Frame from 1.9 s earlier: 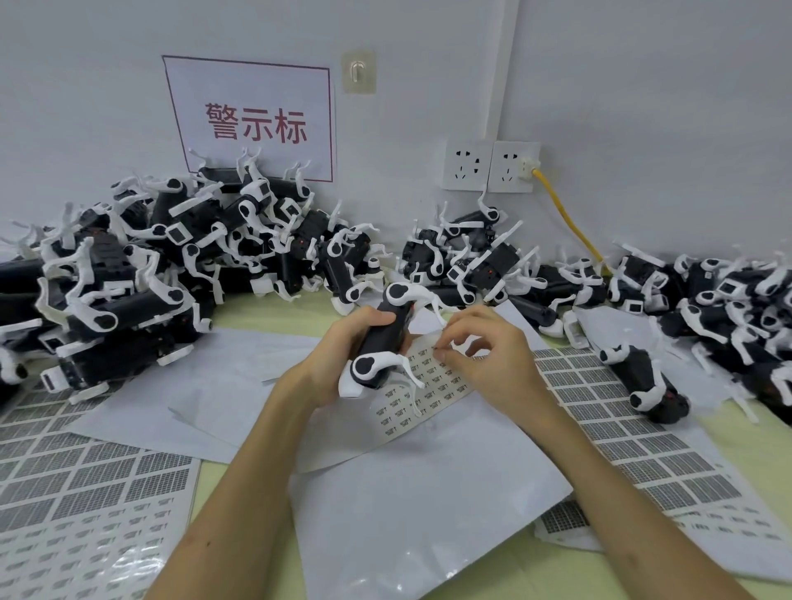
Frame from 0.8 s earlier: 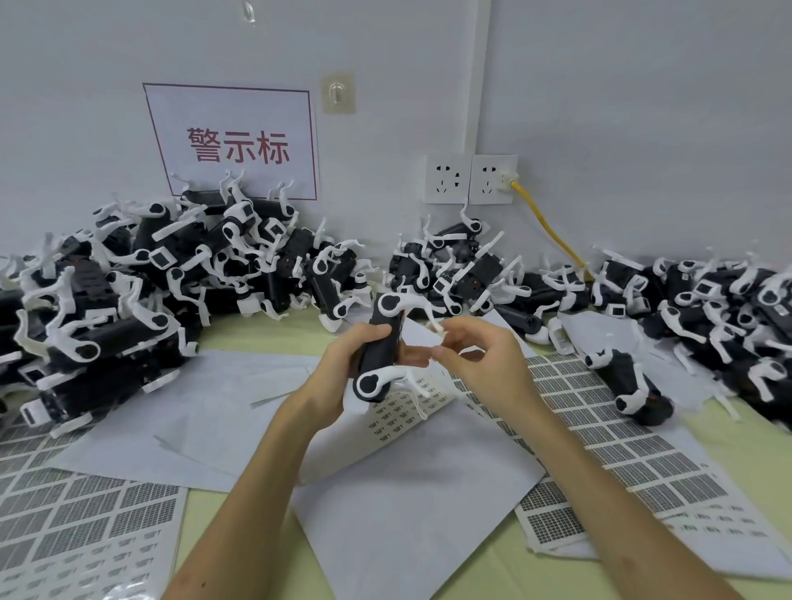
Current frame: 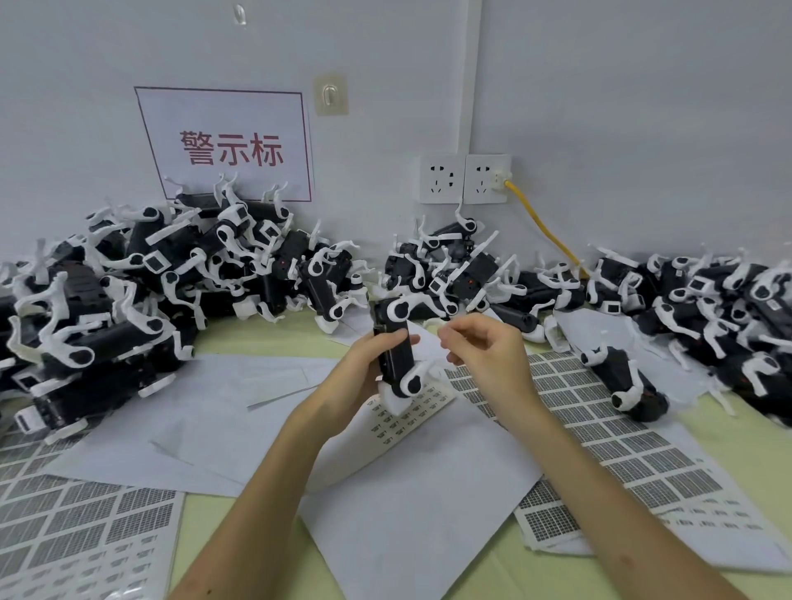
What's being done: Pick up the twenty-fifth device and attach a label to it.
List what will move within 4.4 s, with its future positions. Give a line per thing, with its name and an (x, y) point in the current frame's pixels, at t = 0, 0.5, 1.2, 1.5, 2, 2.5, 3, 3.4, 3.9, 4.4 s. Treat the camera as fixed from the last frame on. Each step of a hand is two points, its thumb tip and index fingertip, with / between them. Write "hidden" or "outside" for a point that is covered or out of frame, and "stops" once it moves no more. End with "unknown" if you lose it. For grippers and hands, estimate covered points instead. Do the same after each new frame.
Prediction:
black and white robot dog toy: (395, 349) (404, 357) (414, 358) (415, 360) (416, 361) (412, 361) (419, 372) (408, 354) (392, 362) (554, 219)
left hand: (404, 332)/(416, 333) (433, 370)/(432, 357) (441, 368)/(434, 346) (443, 368)/(432, 342) (442, 370)/(432, 345) (439, 365)/(438, 352) (440, 390)/(449, 369) (430, 372)/(433, 349) (390, 321)/(426, 378) (330, 323)/(363, 332)
right hand: (441, 331)/(440, 332) (422, 344)/(423, 347) (428, 339)/(429, 343) (428, 339)/(428, 342) (429, 340)/(432, 346) (425, 339)/(431, 358) (420, 352)/(445, 364) (424, 341)/(423, 352) (431, 342)/(427, 303) (561, 275)/(544, 269)

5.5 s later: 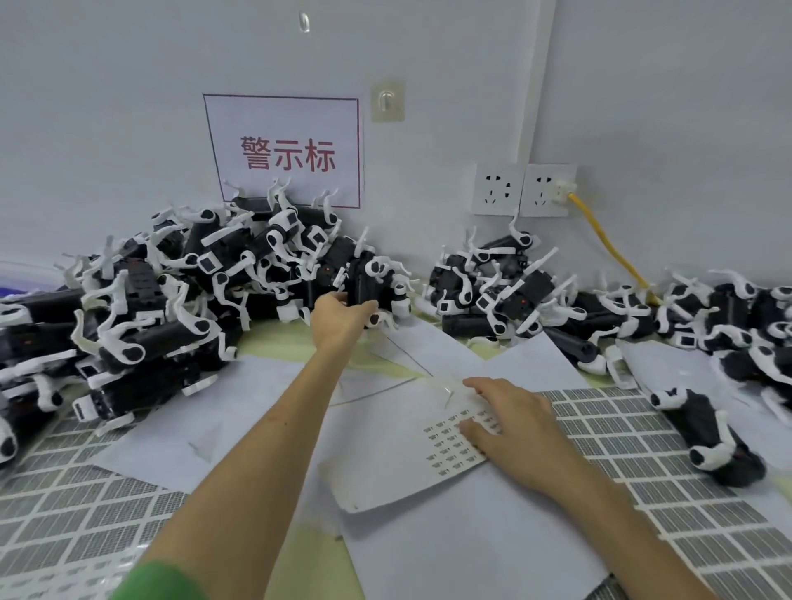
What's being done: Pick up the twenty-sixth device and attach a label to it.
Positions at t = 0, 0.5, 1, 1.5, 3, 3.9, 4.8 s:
black and white robot dog toy: (363, 285) (355, 330) (406, 386) (402, 387) (402, 382) (412, 390) (402, 369)
sheet of small labels: (408, 443) (411, 462) (418, 491) (402, 491) (411, 520) stops
left hand: (375, 303)/(364, 307) (358, 323)/(372, 335) (427, 394)/(442, 393) (424, 396)/(441, 393) (426, 382)/(446, 379) (436, 393)/(454, 389) (434, 368)/(431, 371)
right hand: (460, 414)/(464, 373) (475, 401)/(464, 364) (483, 385)/(476, 375) (471, 398)/(465, 386) (516, 388)/(506, 384) (479, 385)/(486, 358) (483, 376)/(482, 382)

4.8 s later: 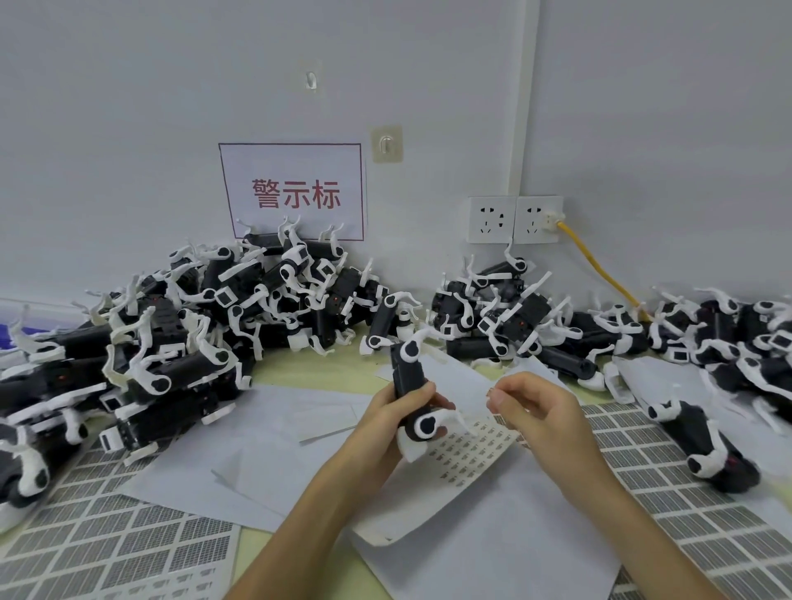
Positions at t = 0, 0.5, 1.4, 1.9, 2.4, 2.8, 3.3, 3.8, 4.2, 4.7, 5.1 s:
black and white robot dog toy: (413, 391) (450, 417) (458, 422) (459, 422) (459, 424) (456, 422) (458, 432) (454, 432) (445, 429) (439, 422) (445, 472)
left hand: (443, 388)/(440, 392) (475, 432)/(469, 407) (484, 436)/(475, 399) (484, 434)/(473, 398) (484, 439)/(475, 398) (483, 439)/(477, 402) (485, 450)/(481, 418) (481, 408)/(486, 433) (462, 401)/(479, 429) (448, 400)/(470, 429) (477, 437)/(513, 430)
right hand: (489, 394)/(488, 400) (477, 403)/(473, 406) (473, 396)/(472, 404) (477, 397)/(476, 409) (474, 399)/(476, 410) (463, 400)/(480, 423) (465, 412)/(472, 423) (469, 405)/(479, 425) (456, 411)/(471, 428) (515, 380)/(514, 373) (493, 439)/(461, 411)

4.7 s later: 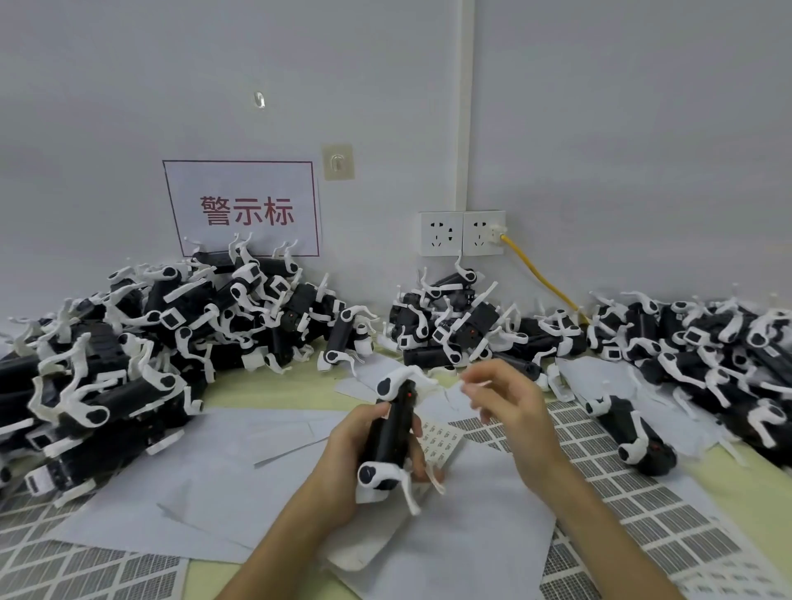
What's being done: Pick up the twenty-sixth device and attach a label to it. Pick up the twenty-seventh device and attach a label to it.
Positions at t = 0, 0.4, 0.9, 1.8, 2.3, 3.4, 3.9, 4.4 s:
black and white robot dog toy: (391, 433) (397, 481) (631, 271) hidden hidden hidden hidden hidden
black and white robot dog toy: hidden hidden hidden (244, 289) (249, 283) (401, 386) (399, 418) (374, 404)
sheet of small labels: (391, 510) (391, 510) (391, 510) (391, 510) (391, 510) (397, 453) (412, 455) (372, 508)
left hand: (399, 410)/(422, 437) (424, 444)/(462, 435) (359, 375)/(396, 402) (301, 334)/(262, 319) (271, 305)/(263, 265) (389, 421)/(390, 370) (422, 439)/(412, 434) (392, 406)/(392, 430)
right hand: (462, 386)/(461, 380) (441, 445)/(412, 420) (602, 331)/(573, 314) (418, 456)/(415, 416) (416, 460)/(418, 416) (453, 382)/(429, 386) (451, 374)/(438, 368) (455, 426)/(439, 395)

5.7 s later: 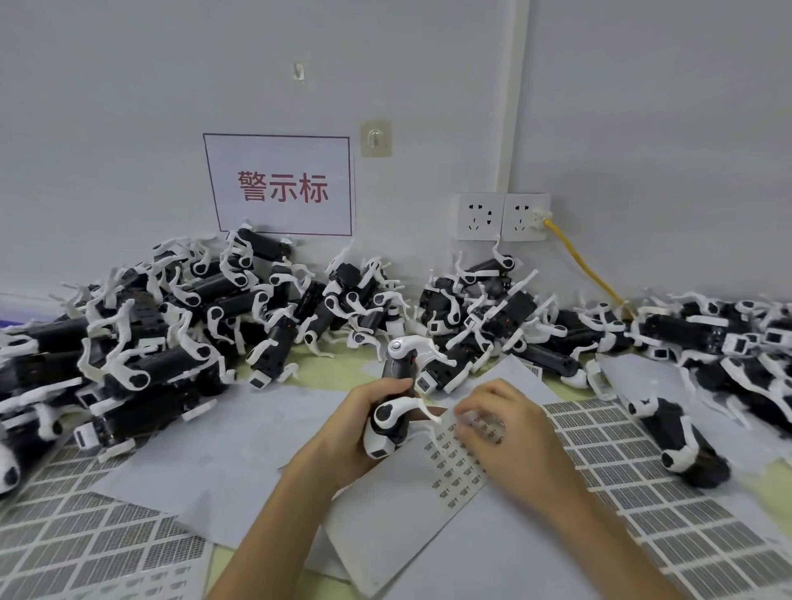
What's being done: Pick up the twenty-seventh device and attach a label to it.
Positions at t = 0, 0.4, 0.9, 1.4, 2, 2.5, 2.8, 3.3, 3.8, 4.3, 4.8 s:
black and white robot dog toy: (395, 396) (394, 397) (401, 398) (400, 396) (402, 399) (399, 399) (399, 400) (397, 398) (401, 383) (414, 391) (406, 386)
sheet of small labels: (408, 501) (412, 505) (426, 506) (431, 503) (434, 503) (437, 492) (437, 495) (450, 484) (423, 490) stops
left hand: (421, 387)/(427, 406) (414, 388)/(425, 409) (423, 389)/(434, 406) (422, 388)/(432, 401) (427, 395)/(427, 402) (422, 390)/(427, 400) (423, 390)/(429, 401) (422, 387)/(423, 400) (422, 385)/(446, 399) (434, 395)/(446, 405) (433, 391)/(439, 401)
right hand: (455, 424)/(456, 419) (448, 433)/(449, 417) (459, 437)/(458, 423) (458, 433)/(460, 432) (461, 434)/(464, 434) (458, 427)/(458, 417) (460, 427)/(461, 425) (476, 429)/(471, 424) (474, 427)/(472, 418) (474, 428)/(472, 418) (473, 411)/(469, 397)

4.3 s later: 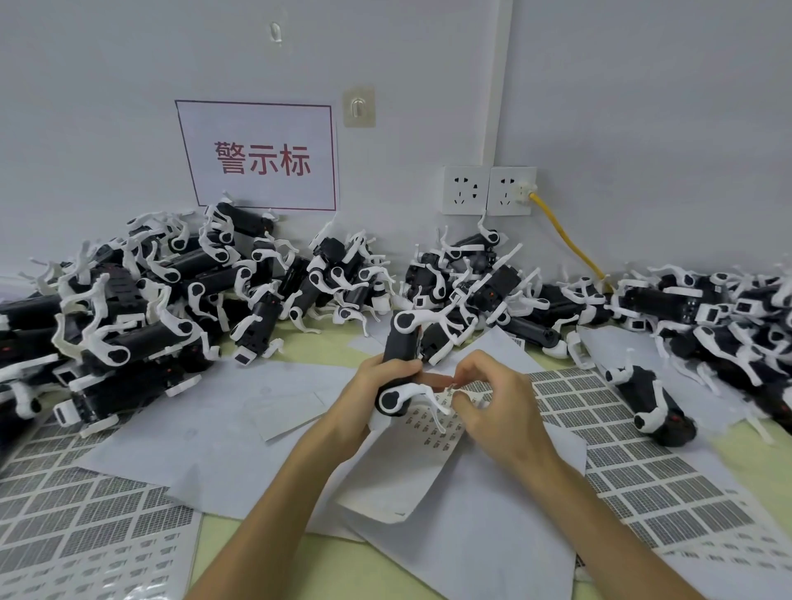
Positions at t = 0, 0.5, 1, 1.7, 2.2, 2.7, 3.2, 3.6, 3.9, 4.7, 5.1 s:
black and white robot dog toy: (398, 361) (390, 355) (393, 356) (427, 378) (433, 382) (436, 383) (437, 384) (439, 386) (434, 379) (438, 390) (410, 367)
sheet of small labels: (406, 458) (404, 455) (423, 483) stops
left hand: (418, 364)/(430, 375) (417, 361)/(423, 370) (410, 356)/(433, 367) (453, 388)/(451, 371) (457, 390)/(450, 364) (462, 388)/(451, 362) (461, 392)/(447, 366) (462, 393)/(449, 368) (461, 389)/(454, 364) (462, 404)/(462, 386) (426, 366)/(447, 381)
right hand: (458, 396)/(456, 387) (457, 381)/(453, 367) (454, 368)/(455, 371) (448, 366)/(445, 373) (450, 363)/(447, 372) (451, 362)/(447, 368) (453, 361)/(450, 367) (454, 361)/(461, 378) (447, 361)/(453, 384) (443, 374)/(465, 393) (483, 346)/(490, 367)

